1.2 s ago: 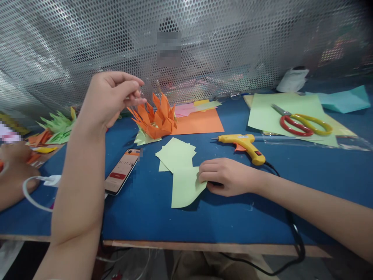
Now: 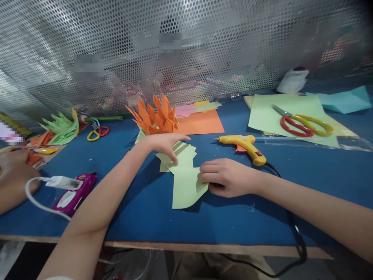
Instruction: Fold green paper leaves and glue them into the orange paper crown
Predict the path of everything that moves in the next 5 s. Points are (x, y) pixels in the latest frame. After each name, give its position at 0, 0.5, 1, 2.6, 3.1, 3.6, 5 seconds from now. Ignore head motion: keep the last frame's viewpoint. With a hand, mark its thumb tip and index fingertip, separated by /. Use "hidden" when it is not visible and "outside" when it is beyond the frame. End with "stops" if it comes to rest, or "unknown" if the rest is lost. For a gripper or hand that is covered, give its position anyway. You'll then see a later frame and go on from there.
light green paper square: (188, 187) (188, 187) (188, 187) (194, 186) (201, 186) (202, 182) (201, 182)
stack of light green paper squares: (177, 157) (173, 158) (173, 157) (121, 144) stops
left hand: (180, 163)/(191, 140) (175, 161)/(176, 146) (174, 157)/(176, 145) (133, 139)/(124, 123) unknown
right hand: (208, 182)/(205, 188) (208, 182)/(204, 188) (208, 182)/(205, 188) (210, 188)/(211, 189) (214, 191)/(221, 196) (211, 178)/(214, 181) (212, 177)/(198, 175)

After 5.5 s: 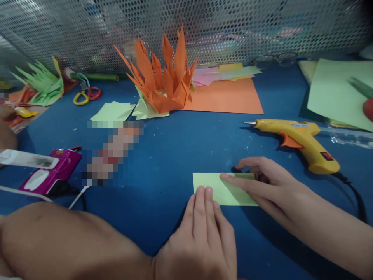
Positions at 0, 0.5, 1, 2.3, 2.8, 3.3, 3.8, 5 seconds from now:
light green paper square: (224, 190) (223, 187) (229, 188) (234, 190) (236, 190) (234, 189) (231, 189) (250, 172)
light green paper square: hidden hidden hidden hidden hidden (112, 101) (197, 136) (189, 134)
left hand: (222, 230)/(217, 205) (219, 228)/(218, 205) (269, 266)/(211, 207) (131, 100)/(108, 114) (125, 102)/(102, 110) (108, 92)/(99, 97) (197, 144)/(195, 125) (226, 170)/(216, 180)
right hand: (250, 188)/(223, 179) (257, 211)/(222, 205) (276, 195)/(255, 212) (273, 194)/(269, 214) (273, 193)/(269, 213) (268, 193)/(264, 211) (270, 191)/(260, 208) (276, 181)/(273, 187)

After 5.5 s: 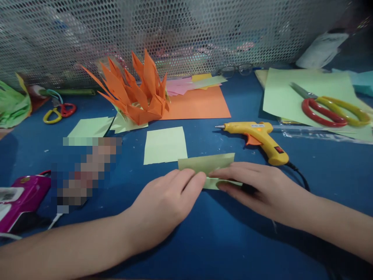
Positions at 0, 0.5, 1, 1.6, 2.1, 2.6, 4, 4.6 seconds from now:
light green paper square: (207, 168) (202, 166) (202, 168) (201, 171) (199, 172) (198, 169) (205, 175) (203, 177)
left hand: (193, 186)/(199, 181) (197, 194)/(203, 185) (194, 197)/(203, 185) (193, 209)/(203, 194) (189, 211)/(197, 200) (183, 201)/(188, 201) (195, 194)/(206, 183) (189, 210)/(200, 197)
right hand: (224, 185)/(214, 183) (223, 180)/(205, 175) (224, 182)/(206, 181) (219, 176)/(210, 180) (223, 185)/(201, 192) (240, 167)/(235, 180) (214, 180)/(215, 179) (211, 173)/(212, 177)

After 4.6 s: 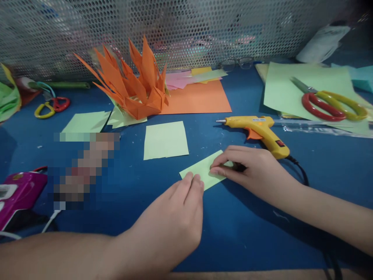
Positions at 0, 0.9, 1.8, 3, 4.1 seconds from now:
light green paper square: (205, 171) (207, 173) (209, 169) (206, 157) (211, 176)
left hand: (192, 204)/(202, 190) (186, 213)/(198, 194) (208, 210)/(202, 186) (232, 192)/(210, 204) (203, 183)/(203, 172)
right hand: (213, 167)/(214, 171) (235, 175)/(213, 182) (220, 185)/(210, 180) (218, 186)/(215, 186) (221, 185)/(229, 192)

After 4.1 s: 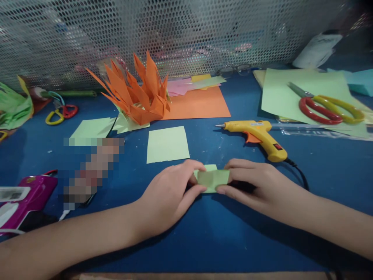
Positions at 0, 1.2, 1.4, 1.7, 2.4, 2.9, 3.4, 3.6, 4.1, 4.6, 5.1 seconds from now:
left hand: (203, 185)/(203, 175) (199, 184)/(197, 175) (206, 190)/(198, 173) (206, 198)/(197, 171) (198, 195)/(206, 164) (204, 194)/(204, 196) (199, 193)/(204, 188) (200, 192)/(204, 188) (209, 192)/(203, 192) (205, 190)/(200, 171) (207, 187)/(200, 169)
right hand: (220, 187)/(228, 194) (216, 181)/(230, 191) (217, 182)/(231, 191) (222, 189)/(232, 193) (220, 182)/(229, 192) (217, 182)/(228, 190) (218, 181)/(229, 189) (218, 180)/(228, 189) (219, 180)/(228, 190) (217, 180)/(214, 172) (215, 182)/(206, 160)

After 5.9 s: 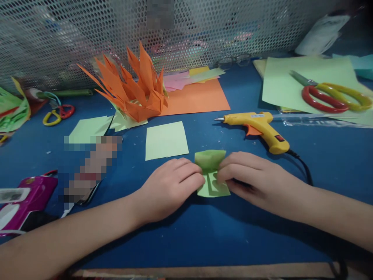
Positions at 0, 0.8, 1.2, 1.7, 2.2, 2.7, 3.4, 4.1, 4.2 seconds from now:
light green paper square: (211, 173) (209, 164) stops
left hand: (199, 180)/(201, 185) (200, 176)/(201, 166) (203, 185)/(204, 168) (199, 177)/(200, 168) (198, 175)/(204, 180) (201, 196)/(211, 185) (200, 194)/(215, 184) (188, 201)/(207, 189) (188, 204)/(211, 188)
right hand: (228, 175)/(222, 186) (218, 173)/(229, 184) (220, 184)/(226, 188) (219, 175)/(226, 187) (220, 176)/(231, 184) (218, 173)/(219, 152) (217, 174)/(208, 138) (221, 178)/(213, 134) (222, 178)/(212, 136)

